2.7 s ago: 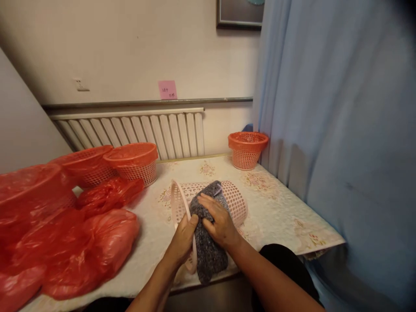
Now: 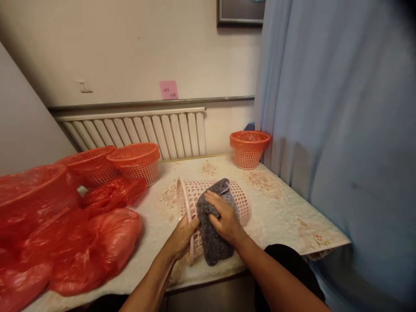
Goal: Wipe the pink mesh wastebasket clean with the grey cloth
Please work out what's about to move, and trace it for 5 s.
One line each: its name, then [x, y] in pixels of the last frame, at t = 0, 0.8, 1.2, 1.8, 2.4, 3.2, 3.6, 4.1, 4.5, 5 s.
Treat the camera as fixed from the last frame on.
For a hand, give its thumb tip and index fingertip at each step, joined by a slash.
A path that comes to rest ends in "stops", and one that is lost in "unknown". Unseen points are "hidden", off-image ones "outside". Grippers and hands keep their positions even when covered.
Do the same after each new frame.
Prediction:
pink mesh wastebasket: [211, 214] [209, 217] [206, 213] [204, 209] [209, 215] [206, 213] [205, 210] [209, 214] [208, 215] [203, 210]
grey cloth: [216, 222] [212, 226] [211, 228] [225, 214] [211, 229] [219, 224] [222, 219] [212, 226] [216, 233] [231, 212]
left hand: [200, 217]/[204, 204] [215, 260]/[220, 249] [203, 222]/[207, 209] [199, 212]/[203, 203] [207, 245]/[212, 229] [203, 219]/[206, 207] [201, 219]/[204, 206] [211, 249]/[217, 236] [213, 243]/[217, 226] [204, 229]/[208, 211]
right hand: [214, 213]/[205, 196] [207, 218]/[194, 202] [208, 217]/[196, 200] [231, 195]/[231, 184] [206, 222]/[193, 207] [222, 200]/[216, 186] [223, 201]/[219, 187] [206, 220]/[194, 205] [210, 215]/[200, 198] [238, 189]/[238, 182]

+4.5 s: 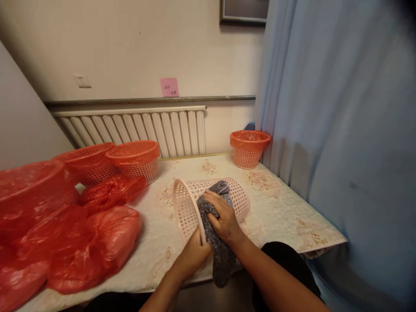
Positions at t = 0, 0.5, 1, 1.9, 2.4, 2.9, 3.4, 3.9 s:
grey cloth: [218, 231] [231, 211] [211, 223] [228, 214] [209, 223] [215, 233] [230, 212] [210, 223]
left hand: [214, 242]/[218, 224] [205, 228]/[209, 210] [204, 237]/[210, 220] [207, 230]/[209, 211] [204, 229]/[207, 212] [217, 254]/[225, 243] [207, 230]/[211, 210] [207, 234]/[211, 220]
right hand: [212, 213]/[202, 197] [239, 188]/[239, 181] [204, 222]/[194, 208] [232, 191]/[229, 181] [206, 219]/[197, 202] [210, 215]/[200, 199] [234, 190]/[234, 180] [204, 221]/[194, 206]

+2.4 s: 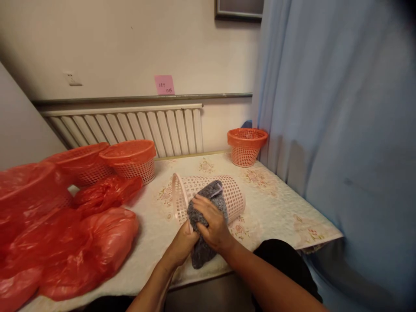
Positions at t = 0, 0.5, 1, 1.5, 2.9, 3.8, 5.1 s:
pink mesh wastebasket: [207, 205] [206, 215] [202, 207] [205, 205] [206, 204] [203, 207] [204, 208]
grey cloth: [207, 223] [213, 233] [228, 210] [208, 223] [208, 222] [220, 216] [210, 226]
left hand: [202, 229]/[205, 212] [215, 254]/[223, 242] [205, 230]/[209, 209] [205, 234]/[209, 219] [205, 230]/[208, 215] [209, 232]/[214, 214] [207, 233]/[213, 216]
right hand: [203, 218]/[194, 202] [208, 215]/[197, 199] [232, 188]/[232, 179] [202, 221]/[192, 206] [202, 221]/[192, 207] [222, 195]/[218, 183] [212, 206]/[205, 191]

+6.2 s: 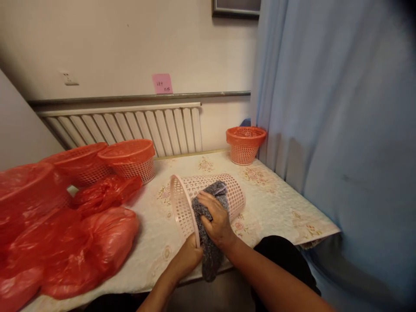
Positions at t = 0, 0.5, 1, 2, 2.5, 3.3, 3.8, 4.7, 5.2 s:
grey cloth: [211, 229] [225, 208] [208, 220] [224, 210] [205, 221] [207, 226] [220, 216] [209, 227] [222, 213]
left hand: [210, 244]/[217, 233] [205, 229]/[210, 211] [205, 233]/[212, 219] [208, 228]/[213, 214] [202, 233]/[210, 220] [204, 233]/[210, 216] [201, 231]/[209, 211] [206, 233]/[211, 216] [203, 229]/[210, 212]
right hand: [206, 215]/[196, 200] [231, 188]/[230, 178] [208, 211]/[201, 196] [229, 189]/[227, 179] [205, 215]/[198, 200] [208, 209]/[201, 195] [223, 196]/[222, 184] [208, 210]/[200, 194] [226, 193]/[225, 182]

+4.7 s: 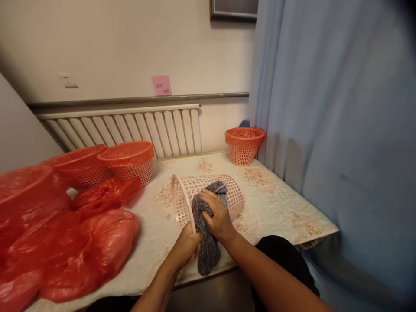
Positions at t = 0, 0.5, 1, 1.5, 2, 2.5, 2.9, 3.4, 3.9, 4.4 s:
grey cloth: [208, 227] [222, 213] [211, 230] [212, 224] [224, 211] [209, 225] [212, 227] [228, 208] [207, 221] [211, 229]
left hand: [205, 233]/[210, 216] [203, 230]/[209, 213] [212, 249]/[220, 239] [209, 229]/[213, 215] [206, 230]/[212, 213] [206, 237]/[210, 233] [215, 238]/[218, 224] [205, 230]/[211, 212] [202, 231]/[208, 216] [209, 246]/[214, 234]
right hand: [207, 210]/[200, 195] [225, 194]/[224, 183] [206, 211]/[198, 197] [215, 202]/[209, 188] [229, 191]/[229, 181] [202, 218]/[193, 205] [210, 208]/[204, 193] [235, 186]/[236, 179] [204, 217]/[195, 202] [205, 218]/[196, 203]

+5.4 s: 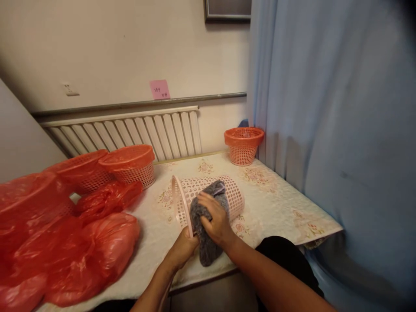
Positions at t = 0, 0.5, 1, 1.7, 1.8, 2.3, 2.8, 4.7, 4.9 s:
pink mesh wastebasket: [206, 208] [206, 213] [203, 210] [206, 213] [205, 213] [203, 209] [204, 210] [202, 216] [200, 219]
grey cloth: [208, 222] [211, 231] [228, 211] [209, 231] [211, 231] [218, 219] [215, 219] [219, 235] [224, 228]
left hand: [206, 235]/[211, 226] [213, 246]/[216, 235] [208, 233]/[212, 223] [211, 245]/[217, 241] [214, 247]/[218, 240] [210, 228]/[214, 217] [209, 233]/[214, 226] [233, 254]/[233, 238] [195, 225]/[187, 208]
right hand: [207, 214]/[198, 199] [208, 213]/[199, 198] [231, 188]/[230, 179] [206, 217]/[196, 202] [209, 212]/[200, 197] [222, 196]/[218, 184] [213, 208]/[207, 194] [214, 229]/[199, 204] [223, 222]/[208, 201]

